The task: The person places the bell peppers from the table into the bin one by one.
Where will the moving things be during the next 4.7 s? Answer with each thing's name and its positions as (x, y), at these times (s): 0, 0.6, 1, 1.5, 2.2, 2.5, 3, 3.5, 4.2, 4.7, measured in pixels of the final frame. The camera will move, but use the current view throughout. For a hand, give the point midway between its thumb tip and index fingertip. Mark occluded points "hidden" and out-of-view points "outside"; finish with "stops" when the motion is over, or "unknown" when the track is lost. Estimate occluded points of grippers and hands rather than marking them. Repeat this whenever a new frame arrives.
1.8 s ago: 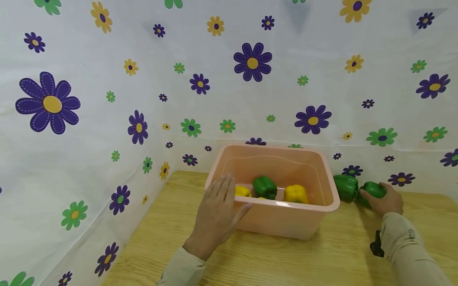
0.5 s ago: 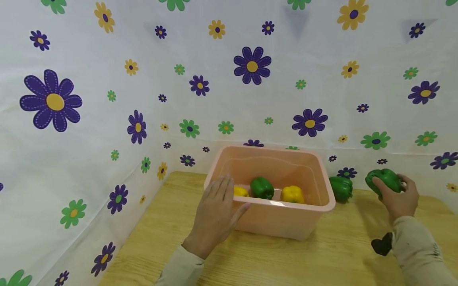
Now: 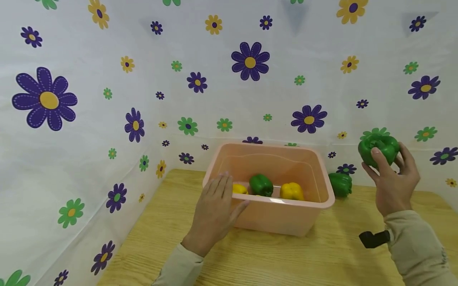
green bell pepper: (379, 149) (330, 156) (326, 160) (321, 160) (318, 160) (316, 161) (270, 193) stops
right hand: (367, 146) (323, 152) (318, 155) (316, 157) (315, 156) (315, 156) (314, 156) (324, 152) (348, 149) (335, 176)

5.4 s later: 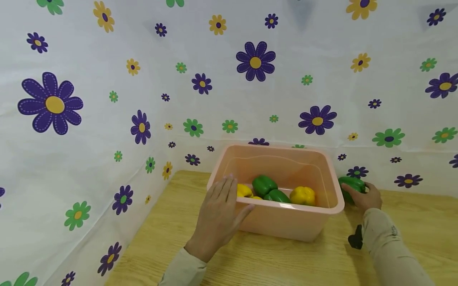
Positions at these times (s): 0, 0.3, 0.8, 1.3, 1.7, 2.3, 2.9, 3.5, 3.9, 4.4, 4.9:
green bell pepper: (352, 189) (359, 187) (374, 151) (352, 146) (329, 161) (334, 164) (322, 166) (296, 201) stops
right hand: (341, 181) (351, 178) (364, 145) (347, 141) (326, 153) (326, 158) (323, 159) (321, 159) (324, 153) (321, 159) (321, 172)

